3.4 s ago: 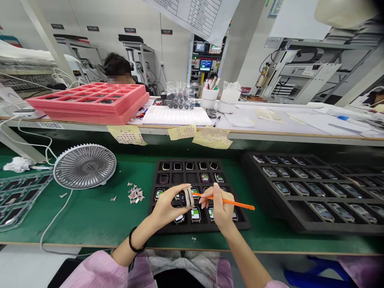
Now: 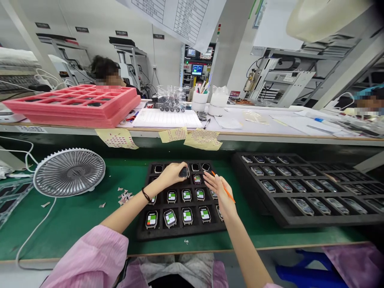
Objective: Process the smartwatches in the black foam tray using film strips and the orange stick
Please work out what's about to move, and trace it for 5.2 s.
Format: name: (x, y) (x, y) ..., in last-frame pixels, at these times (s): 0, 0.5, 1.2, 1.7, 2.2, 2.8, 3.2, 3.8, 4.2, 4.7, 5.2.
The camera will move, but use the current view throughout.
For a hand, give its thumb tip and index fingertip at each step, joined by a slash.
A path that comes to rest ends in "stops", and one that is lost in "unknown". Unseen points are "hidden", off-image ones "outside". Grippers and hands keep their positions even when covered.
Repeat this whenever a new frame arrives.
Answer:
orange stick: (224, 188) (228, 178) (214, 173) (211, 175) (214, 173) (218, 170) (209, 169) (194, 169) (193, 173) stops
square smartwatch: (182, 172) (177, 175) (169, 180) (169, 180) hidden hidden hidden hidden hidden hidden hidden
square smartwatch: (197, 178) (197, 178) (199, 178) (200, 179) (201, 172) (183, 182) (179, 175) (171, 174) (168, 176) stops
square smartwatch: (210, 178) (210, 178) (210, 177) (209, 178) (207, 175) (205, 171) (193, 164) (183, 169) (181, 173) stops
left hand: (185, 179)/(188, 170) (176, 185)/(179, 176) (199, 176)/(195, 176) (199, 172)/(199, 175) (199, 167)/(198, 171) (188, 179)/(186, 180) (180, 176)/(179, 171) (171, 173)/(173, 169) stops
right hand: (215, 175)/(215, 184) (217, 171)/(218, 177) (211, 175)/(209, 173) (209, 171)/(208, 174) unknown

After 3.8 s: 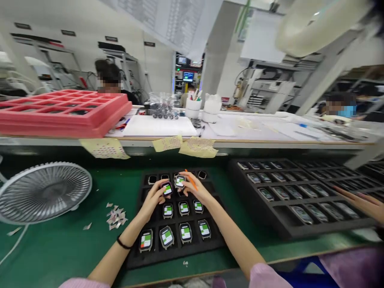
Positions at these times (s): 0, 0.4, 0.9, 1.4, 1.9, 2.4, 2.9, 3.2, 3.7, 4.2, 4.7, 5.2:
right hand: (182, 183)/(180, 175) (179, 189)/(178, 178) (181, 186)/(177, 179) (180, 186)/(178, 179) (182, 184)/(178, 179) (181, 186)/(178, 179) (178, 191)/(177, 179) (179, 189)/(178, 179) (180, 186)/(178, 180) (181, 184)/(178, 180) (179, 189)/(177, 179) (180, 186)/(178, 179)

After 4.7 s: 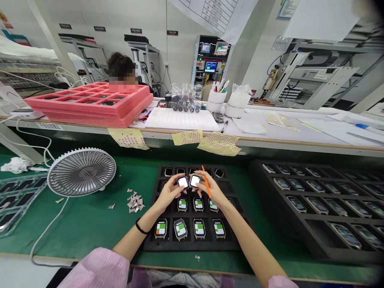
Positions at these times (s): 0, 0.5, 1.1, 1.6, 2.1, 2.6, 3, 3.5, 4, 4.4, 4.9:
square smartwatch: (182, 182) (182, 184) (182, 184) (182, 182) (179, 189) (181, 185) (184, 191) (182, 190) (179, 183) stops
left hand: (186, 185)/(184, 175) (182, 181)/(184, 176) (181, 180)/(184, 177) (185, 185)/(183, 174) (182, 180)/(184, 183) (187, 191)/(185, 177) (186, 198)/(189, 180) (184, 197)/(183, 186) (186, 191)/(180, 180) (183, 183)/(180, 179) (181, 180)/(178, 179)

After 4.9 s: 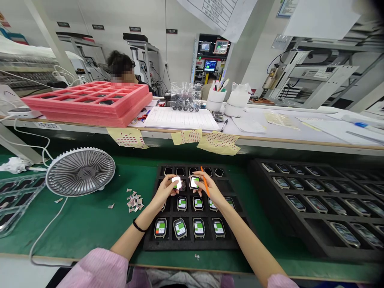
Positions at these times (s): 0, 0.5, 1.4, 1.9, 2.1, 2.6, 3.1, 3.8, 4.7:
orange stick: (206, 182) (206, 182) (206, 181) (208, 179) (209, 180) (208, 179) (200, 184) (199, 190) (202, 190)
square smartwatch: (176, 182) (176, 182) (178, 183) (179, 183) (179, 183) (180, 184) (185, 187) (180, 192) (181, 193)
square smartwatch: (194, 182) (195, 183) (198, 181) (199, 184) (200, 184) (197, 184) (193, 188) (187, 190) (188, 192)
left hand: (181, 179)/(177, 179) (182, 182)/(178, 178) (184, 185)/(179, 179) (182, 181)/(180, 178) (183, 183)/(180, 179) (186, 191)/(181, 179) (188, 194)/(185, 181) (183, 196)/(188, 184) (186, 197)/(190, 185)
right hand: (195, 181)/(193, 174) (193, 185)/(193, 174) (194, 185)/(194, 173) (197, 178)/(196, 175) (199, 177)/(197, 175) (198, 177)/(195, 175) (193, 180)/(188, 179) (186, 193)/(182, 180) (186, 195)/(182, 186)

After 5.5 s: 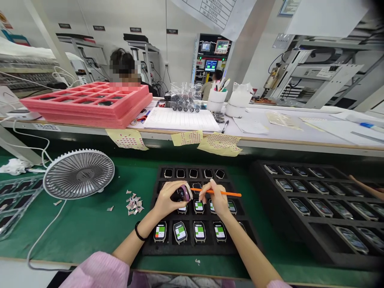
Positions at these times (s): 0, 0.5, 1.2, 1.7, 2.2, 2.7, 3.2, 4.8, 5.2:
orange stick: (217, 192) (217, 191) (214, 194) (202, 190) (202, 190) (204, 189) (207, 187) (218, 195) (190, 208)
square smartwatch: (181, 194) (181, 194) (180, 196) (179, 193) (179, 192) (178, 191) (178, 182) (209, 192) (209, 192)
square smartwatch: (187, 193) (187, 194) (186, 195) (186, 191) (187, 190) (187, 190) (191, 188) hidden (224, 193)
left hand: (184, 197)/(187, 184) (185, 199)/(187, 186) (186, 200)/(188, 187) (183, 197)/(186, 185) (189, 198)/(187, 183) (189, 197)/(188, 183) (183, 188)/(178, 175) outside outside
right hand: (211, 180)/(199, 197) (210, 180)/(199, 197) (206, 182)/(196, 200) (188, 191)/(196, 189) (189, 191)/(198, 188) (192, 187)/(199, 188) (195, 186)/(203, 186) (208, 187)/(210, 194) (183, 206)/(186, 210)

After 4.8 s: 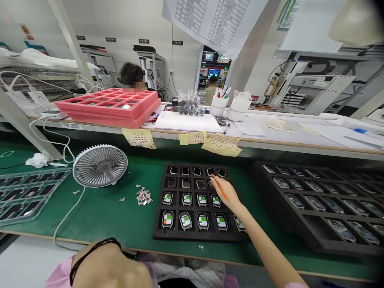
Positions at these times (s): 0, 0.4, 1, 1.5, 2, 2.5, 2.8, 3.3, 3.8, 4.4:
orange stick: (220, 188) (194, 199) (191, 196) (200, 183) (203, 196) (202, 195) (204, 200) stops
square smartwatch: (168, 198) (168, 198) (168, 198) (169, 186) (173, 189) stops
square smartwatch: (187, 199) (187, 199) (187, 200) (192, 186) (190, 189) stops
left hand: outside outside (164, 204)/(170, 196) (169, 195)/(172, 185) (175, 195)/(177, 183) (172, 193)/(174, 184) (172, 196)/(176, 187) stops
right hand: (211, 181)/(213, 188) (188, 197)/(191, 200) (190, 206)/(189, 197) (193, 194)/(197, 186) (193, 198)/(193, 196) (193, 196)/(189, 188) (194, 199)/(192, 196) (194, 201)/(192, 198) (193, 200)/(192, 198) (194, 199)/(189, 189)

